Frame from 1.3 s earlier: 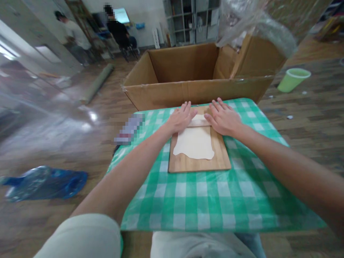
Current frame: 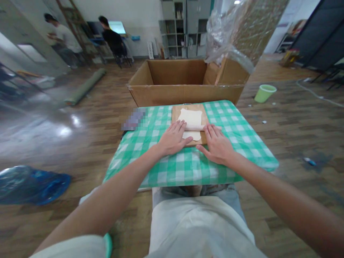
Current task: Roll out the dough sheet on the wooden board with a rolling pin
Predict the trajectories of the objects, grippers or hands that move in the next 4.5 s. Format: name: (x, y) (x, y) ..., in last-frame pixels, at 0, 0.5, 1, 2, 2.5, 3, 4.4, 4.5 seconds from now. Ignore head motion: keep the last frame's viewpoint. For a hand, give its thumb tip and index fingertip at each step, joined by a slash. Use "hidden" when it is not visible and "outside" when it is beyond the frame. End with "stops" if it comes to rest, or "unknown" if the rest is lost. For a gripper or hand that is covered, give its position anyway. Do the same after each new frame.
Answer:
wooden rolling pin: (194, 128) (193, 125) (193, 117) (187, 113) (192, 120) (191, 124) (194, 98) (192, 99)
pale dough sheet: (191, 124) (191, 124) (191, 124) (191, 124) (191, 124) (191, 124) (185, 128) (184, 130)
left hand: (192, 138)/(186, 123) (190, 131)/(186, 120) (188, 111)/(187, 103) (182, 103)/(184, 100) (191, 119)/(185, 110) (179, 116)/(182, 111) (184, 113)/(182, 112) (183, 114)/(180, 114)
right hand: (197, 146)/(204, 127) (198, 136)/(204, 121) (197, 114)/(198, 105) (193, 105)/(194, 105) (196, 125)/(199, 115) (207, 131)/(207, 131) (194, 110)/(196, 111) (194, 111)/(196, 110)

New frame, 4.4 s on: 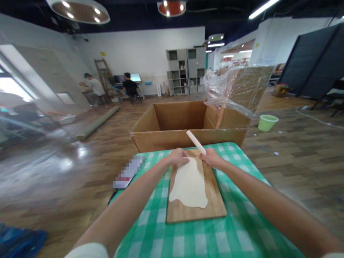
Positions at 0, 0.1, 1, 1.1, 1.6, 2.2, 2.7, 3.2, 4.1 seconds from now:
wooden rolling pin: (198, 145) (195, 146) (191, 179) (194, 183) (193, 171) (196, 179) (198, 189) (196, 178) (192, 168)
pale dough sheet: (189, 182) (188, 186) (196, 186) stops
left hand: (188, 161)/(186, 160) (186, 163)/(184, 163) (176, 163)/(179, 159) (186, 176)/(186, 165) (189, 162)/(186, 154) (194, 176)/(186, 161) (201, 206)/(191, 178) (196, 177)/(190, 163) (189, 158)/(190, 151)
right hand: (199, 158)/(201, 159) (198, 159)/(200, 159) (202, 183)/(206, 181) (201, 188)/(206, 184) (194, 161)/(197, 154) (198, 176)/(200, 162) (203, 208)/(202, 179) (197, 177)/(198, 162) (193, 157)/(193, 148)

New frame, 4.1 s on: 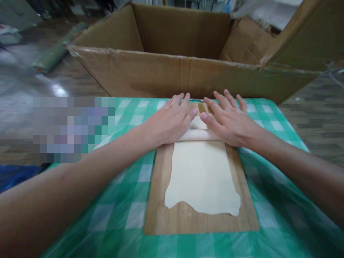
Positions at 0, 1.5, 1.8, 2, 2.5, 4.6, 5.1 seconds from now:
wooden rolling pin: (197, 135) (194, 121) (194, 116) (195, 114) (195, 120) (195, 113) (196, 110)
left hand: (195, 117)/(196, 104) (192, 103)/(193, 97) (190, 96)/(191, 95) (191, 90)/(193, 89) (191, 105)/(191, 100) (188, 95)/(185, 99) (188, 92)/(184, 97)

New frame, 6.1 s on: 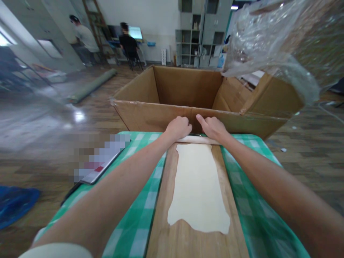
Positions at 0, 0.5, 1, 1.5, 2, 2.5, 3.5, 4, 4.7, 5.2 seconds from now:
wooden rolling pin: (197, 140) (195, 147) (205, 168) (199, 153) (198, 142) (199, 143) (199, 199) (208, 165) (241, 155) (238, 156)
left hand: (189, 124)/(186, 127) (191, 138)/(189, 133) (195, 174)/(191, 153) (195, 145)/(192, 131) (195, 130)/(192, 125) (193, 133)/(191, 131) (197, 248)/(197, 205) (194, 248)/(203, 232) (195, 204)/(197, 187) (191, 157)/(182, 153)
right hand: (197, 116)/(202, 129) (194, 138)/(199, 133) (196, 178)/(203, 152) (199, 143)/(201, 130) (196, 129)/(196, 128) (198, 129)/(195, 130) (220, 236)/(215, 199) (235, 182)/(237, 185) (248, 185)/(250, 180) (250, 187)/(253, 184)

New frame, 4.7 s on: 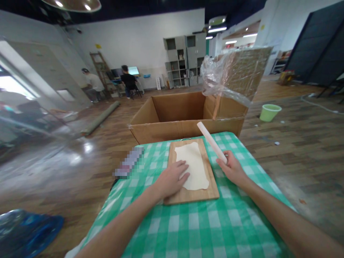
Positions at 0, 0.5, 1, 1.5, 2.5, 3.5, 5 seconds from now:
wooden rolling pin: (212, 143) (211, 145) (214, 143) (222, 139) (219, 142) (214, 146) (192, 153)
pale dough sheet: (192, 166) (188, 168) (189, 164) (198, 170) (190, 174) (192, 165) (196, 174)
left hand: (187, 174)/(189, 168) (184, 152)/(179, 151) (186, 143)/(182, 147) (179, 183)/(189, 184) (185, 208)/(191, 202) (205, 188)/(207, 186) (189, 150)/(184, 142)
right hand: (218, 160)/(221, 158) (220, 161)/(223, 159) (219, 159)/(222, 162) (224, 157)/(226, 160) (222, 158)/(225, 162) (217, 162)/(222, 167) (196, 150)/(198, 144)

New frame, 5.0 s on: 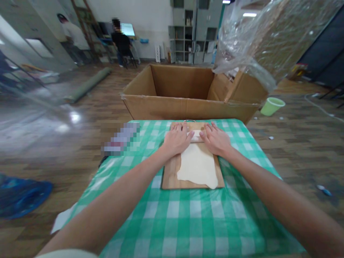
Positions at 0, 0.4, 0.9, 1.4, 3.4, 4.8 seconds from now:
wooden rolling pin: (196, 138) (199, 150) (197, 146) (194, 133) (195, 137) (191, 130)
left hand: (193, 133)/(187, 124) (195, 161)/(188, 145) (193, 144)/(186, 132) (190, 121)/(187, 116) (194, 129)/(187, 127) (185, 117)/(187, 114)
right hand: (201, 134)/(203, 128) (206, 163)/(209, 144) (205, 145)/(204, 134) (200, 125)/(197, 120) unknown

